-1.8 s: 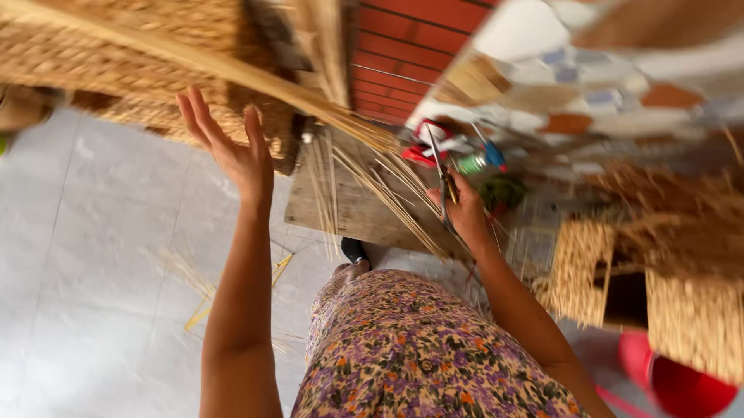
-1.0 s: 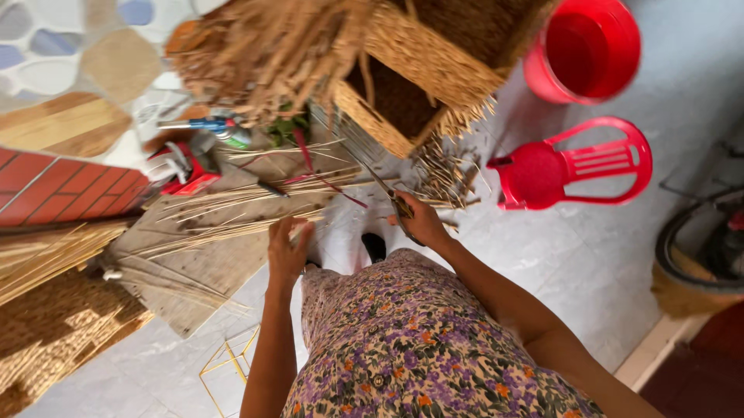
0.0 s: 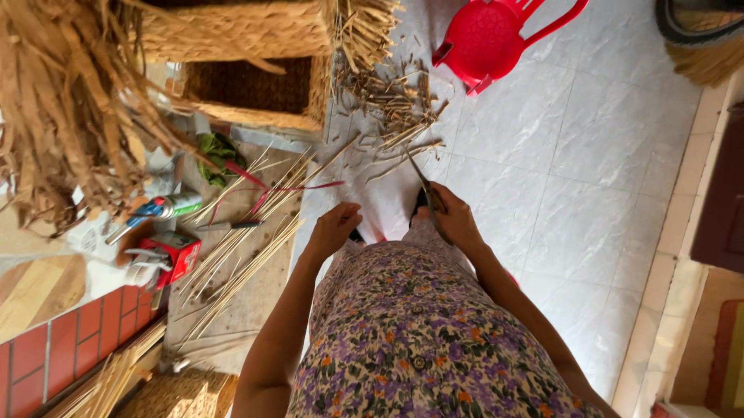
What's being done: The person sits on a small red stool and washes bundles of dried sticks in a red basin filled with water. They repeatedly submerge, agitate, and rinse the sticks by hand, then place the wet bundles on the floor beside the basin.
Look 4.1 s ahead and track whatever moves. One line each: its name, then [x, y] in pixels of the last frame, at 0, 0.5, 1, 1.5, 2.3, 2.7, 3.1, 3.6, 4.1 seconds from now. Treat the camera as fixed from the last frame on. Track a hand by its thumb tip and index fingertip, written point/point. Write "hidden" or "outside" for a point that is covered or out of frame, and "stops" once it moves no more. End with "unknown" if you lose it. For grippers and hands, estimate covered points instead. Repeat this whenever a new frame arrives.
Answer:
large metal scissors: [428, 192] [442, 156] [382, 147] [381, 139] [477, 80] [469, 99] [425, 122] [370, 181] [282, 216]
left hand: [359, 219]/[357, 208] [464, 165]/[456, 163] [406, 144]/[406, 137] [403, 155]/[389, 144] [395, 193]/[402, 198] [423, 174]/[412, 168] [441, 121]/[424, 116] [384, 174]/[372, 166] [306, 204]/[305, 202]
right hand: [424, 208]/[430, 183] [452, 176]/[440, 140] [414, 170]/[395, 126] [407, 163]/[385, 131] [474, 113]/[460, 97] [470, 129]/[455, 108] [434, 121]/[407, 101] [424, 141]/[393, 135] [421, 151]/[406, 149]

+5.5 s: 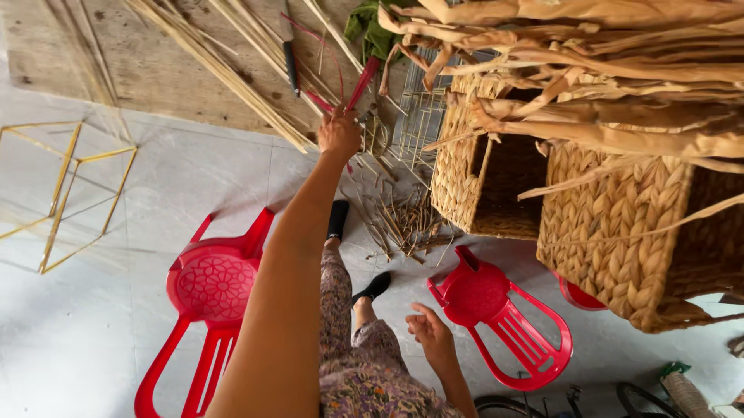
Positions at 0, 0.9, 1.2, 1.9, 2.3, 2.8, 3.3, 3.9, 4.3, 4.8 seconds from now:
red plastic ribbon: [346, 107] [383, 272] [411, 322] [426, 371] [373, 240] [405, 130] hidden hidden hidden hidden
left hand: [358, 129]/[358, 111] [377, 262]/[374, 250] [393, 300]/[401, 294] [420, 365]/[426, 340] [384, 238]/[381, 241] [404, 105]/[400, 109] [393, 142]/[390, 140] [389, 254]/[388, 238] [425, 319]/[426, 305] [476, 342]/[478, 332]
right hand: [412, 320]/[412, 305] [382, 309]/[395, 274] [412, 319]/[417, 298] [431, 324]/[424, 317] [432, 303]/[435, 282] [409, 359]/[411, 349] [401, 351]/[402, 342] [420, 377]/[420, 365] outside outside

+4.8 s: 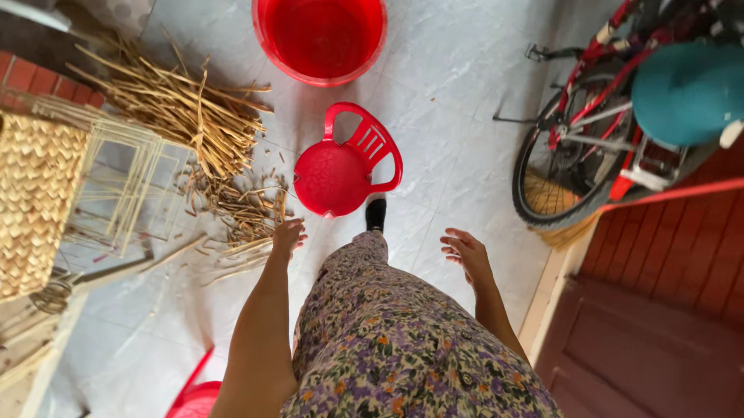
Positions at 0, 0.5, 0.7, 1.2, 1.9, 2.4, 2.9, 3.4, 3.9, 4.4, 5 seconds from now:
small red plastic chair: [345, 166] [345, 166] [345, 166] [345, 166] [318, 157] [322, 172] [325, 174] [417, 123] [430, 98] [393, 71] [393, 64]
left hand: [306, 218]/[307, 210] [350, 168]/[347, 164] [359, 162]/[354, 159] [364, 165]/[361, 165] [353, 128]/[343, 135] [363, 142]/[346, 151] [374, 153]/[371, 160] [490, 86]/[464, 97] [476, 81]/[470, 91] [437, 141]/[432, 145] [432, 120]/[431, 125]
right hand: [450, 238]/[447, 231] [506, 179]/[498, 177] [524, 127]/[516, 125] [474, 54]/[464, 58] outside outside outside outside outside/[343, 1] outside outside

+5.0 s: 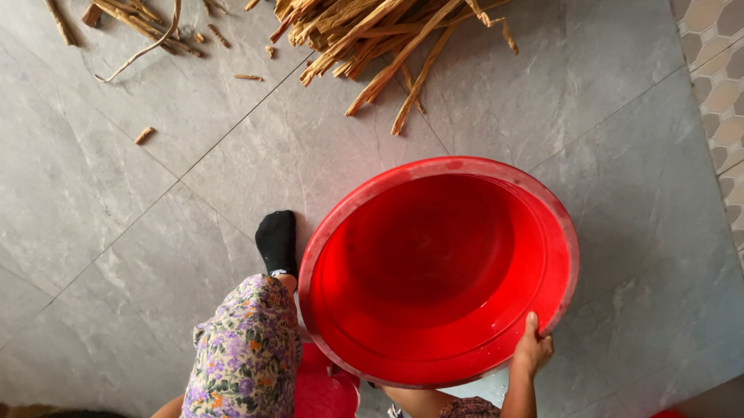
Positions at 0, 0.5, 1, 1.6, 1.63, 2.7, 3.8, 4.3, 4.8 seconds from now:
small red plastic chair: [323, 383] [366, 344] stops
large red plastic basin: [438, 272] [432, 213] [440, 189] [464, 166] [465, 166] [442, 210] stops
left hand: [258, 348]/[256, 338] [273, 302]/[270, 293] [297, 285]/[293, 276] [293, 289]/[289, 278] [290, 290]/[285, 278] [198, 202]/[196, 183] [402, 9]/outside outside outside
right hand: [534, 311]/[536, 322] [560, 191]/[585, 204] [567, 156]/[593, 168] [533, 178]/[618, 156] [529, 179]/[610, 157] [378, 221]/[391, 200] [383, 201]/[429, 172] [382, 215]/[430, 186] [381, 219]/[429, 188]

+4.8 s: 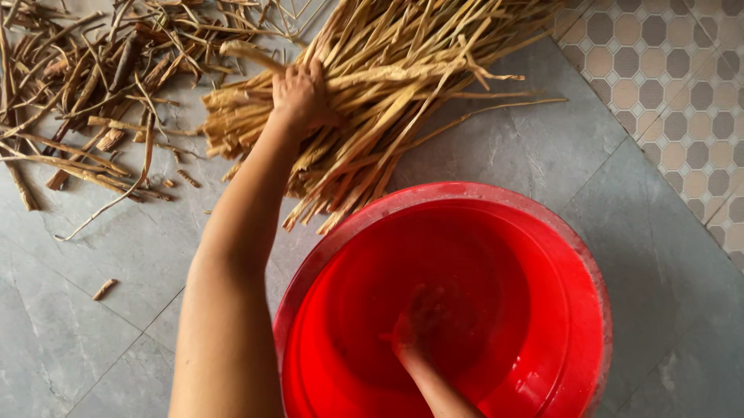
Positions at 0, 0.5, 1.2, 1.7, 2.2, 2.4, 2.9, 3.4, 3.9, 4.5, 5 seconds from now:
handful of dried brown stalks: [349, 75] [341, 81] [163, 335] outside [422, 373] [434, 357] [437, 344] [426, 358] [406, 316] [462, 328] [448, 347]
left hand: [347, 128]/[313, 51] [324, 123]/[314, 62] [226, 67]/[209, 49] [442, 277]/[430, 260] [399, 290]/[376, 265] [403, 289]/[395, 282] [392, 283]/[412, 278] [389, 285]/[410, 274] [414, 288]/[395, 277] [431, 323]/[425, 314] [415, 271]/[434, 263]
right hand: [379, 332]/[422, 288] [381, 324]/[418, 281] [382, 293]/[409, 247] [403, 327]/[405, 306] [486, 305]/[481, 292] [410, 307]/[411, 281] [408, 307]/[416, 278] [390, 313]/[387, 287] [452, 294]/[445, 280] [429, 278]/[424, 273] [423, 271]/[429, 258]

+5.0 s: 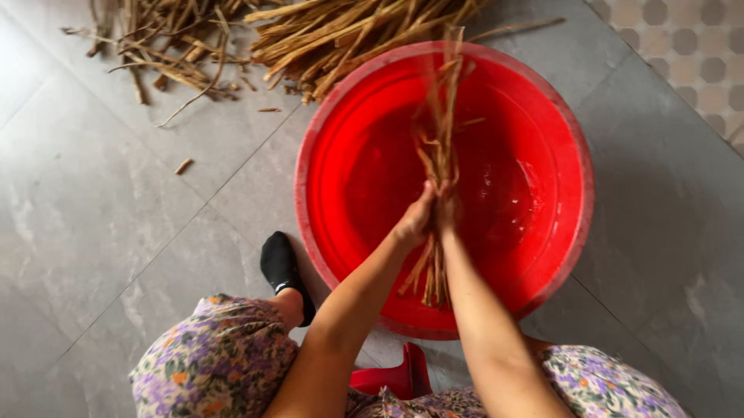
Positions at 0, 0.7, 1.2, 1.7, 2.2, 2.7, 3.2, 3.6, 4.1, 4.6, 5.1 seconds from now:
handful of dried brown stalks: [441, 180] [420, 169] [454, 225] [430, 224] [433, 225] [440, 242] [420, 233] [416, 237] [424, 180] [398, 177] [400, 172]
left hand: [427, 172]/[447, 176] [427, 180]/[430, 185] [460, 245]/[452, 246] [425, 177]/[428, 184] [441, 185]/[446, 188] [449, 218]/[445, 223] [424, 161]/[443, 175] [429, 165]/[439, 183] [450, 120]/[446, 98] [403, 170]/[407, 164] [411, 166]/[420, 161]
right hand: [432, 162]/[441, 163] [453, 167]/[457, 169] [441, 182]/[439, 189] [435, 154]/[424, 177] [440, 171]/[446, 169] [443, 181]/[444, 183] [431, 149]/[429, 146] [423, 159]/[415, 171] [499, 140]/[465, 131] [378, 177]/[407, 155] [382, 177]/[401, 166]

